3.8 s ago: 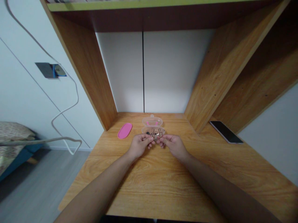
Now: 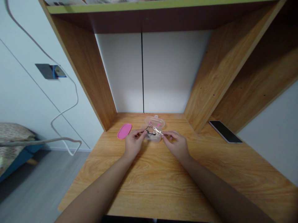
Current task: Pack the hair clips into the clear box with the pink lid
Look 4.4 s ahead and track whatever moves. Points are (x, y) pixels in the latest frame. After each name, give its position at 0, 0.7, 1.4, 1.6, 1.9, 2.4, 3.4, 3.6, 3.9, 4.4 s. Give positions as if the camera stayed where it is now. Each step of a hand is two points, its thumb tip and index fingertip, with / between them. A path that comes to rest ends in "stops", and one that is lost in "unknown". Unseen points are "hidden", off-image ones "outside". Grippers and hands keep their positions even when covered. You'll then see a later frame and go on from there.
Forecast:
gold metal hair clip: (158, 131) (158, 135) (159, 131) (159, 130) (156, 134) (157, 137) hidden hidden hidden hidden
left hand: (146, 132)/(146, 130) (147, 133)/(145, 130) (150, 134)/(149, 133) (149, 134)/(149, 133) (148, 133)/(148, 133) (147, 134)/(149, 130) (143, 133)/(145, 130) (141, 132)/(143, 130) (133, 131)/(130, 125) (129, 132)/(123, 123)
right hand: (163, 136)/(162, 134) (162, 139)/(161, 139) (165, 137)/(164, 136) (163, 136)/(161, 136) (159, 136)/(157, 137) (157, 138)/(156, 136) (162, 138)/(163, 136) (162, 138)/(162, 134) (161, 139)/(161, 133) (161, 139)/(161, 132)

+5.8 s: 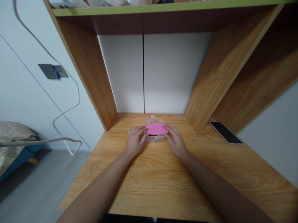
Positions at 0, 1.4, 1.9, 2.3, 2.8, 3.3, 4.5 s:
left hand: (147, 135)/(148, 130) (149, 136)/(148, 133) (149, 135)/(147, 134) (148, 134)/(147, 131) (148, 135)/(149, 130) (146, 136)/(149, 130) (140, 141)/(141, 142)
right hand: (165, 134)/(163, 126) (162, 137)/(159, 129) (161, 137)/(159, 129) (161, 138)/(158, 130) (160, 139)/(157, 131) (161, 138)/(156, 131) (164, 138)/(160, 128)

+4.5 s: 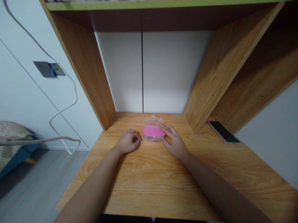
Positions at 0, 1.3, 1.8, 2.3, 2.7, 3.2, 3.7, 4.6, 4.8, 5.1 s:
small black hair tie: (141, 141) (141, 141) (140, 141) (141, 141) (141, 140) (141, 141) (141, 140) (138, 133) (138, 130) (153, 141)
left hand: (138, 141)/(139, 141) (142, 144)/(143, 141) (141, 143)/(141, 142) (143, 142)/(142, 142) (142, 139)/(142, 139) (140, 138)/(141, 137) (142, 142)/(142, 141) (139, 135)/(138, 137) (137, 131)/(137, 132) (151, 142)/(151, 142)
right hand: (163, 137)/(159, 127) (164, 137)/(159, 127) (163, 137)/(159, 126) (163, 137)/(160, 127) (161, 137)/(160, 127) (162, 136)/(159, 128) (162, 136)/(159, 128) (163, 136)/(160, 127) (163, 136)/(160, 129) (157, 145)/(157, 139)

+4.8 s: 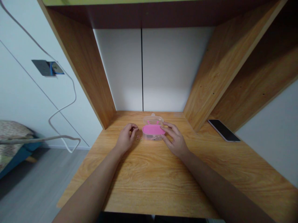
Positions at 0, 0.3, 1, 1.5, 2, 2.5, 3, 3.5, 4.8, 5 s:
small black hair tie: (138, 129) (153, 140) (155, 142) (155, 143) (155, 142) (155, 142) (155, 140) (164, 130) (161, 133) (162, 132)
left hand: (137, 129)/(137, 130) (151, 141)/(151, 141) (155, 145)/(154, 142) (157, 147)/(155, 143) (155, 145)/(155, 143) (154, 144)/(155, 142) (154, 144)/(155, 141) (151, 141)/(153, 138) (147, 140)/(152, 134) (148, 140)/(151, 134)
right hand: (163, 135)/(160, 127) (157, 143)/(157, 138) (159, 142)/(157, 141) (158, 143)/(157, 142) (159, 142)/(155, 140) (158, 142)/(155, 139) (158, 142)/(156, 140) (165, 131)/(165, 131) (163, 135)/(162, 135) (164, 133)/(164, 133)

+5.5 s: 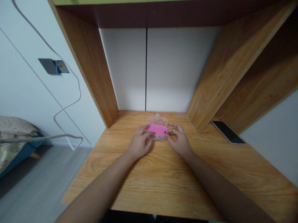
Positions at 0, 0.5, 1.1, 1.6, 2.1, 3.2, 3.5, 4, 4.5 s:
left hand: (151, 139)/(154, 134) (151, 139)/(155, 134) (151, 140)/(155, 134) (151, 140)/(155, 134) (151, 140)/(155, 134) (140, 135)/(140, 134) (141, 137)/(140, 136) stops
right hand: (168, 135)/(167, 134) (168, 135)/(166, 133) (167, 134)/(166, 134) (167, 134)/(167, 135) (169, 135)/(164, 131) (165, 137)/(166, 129) stops

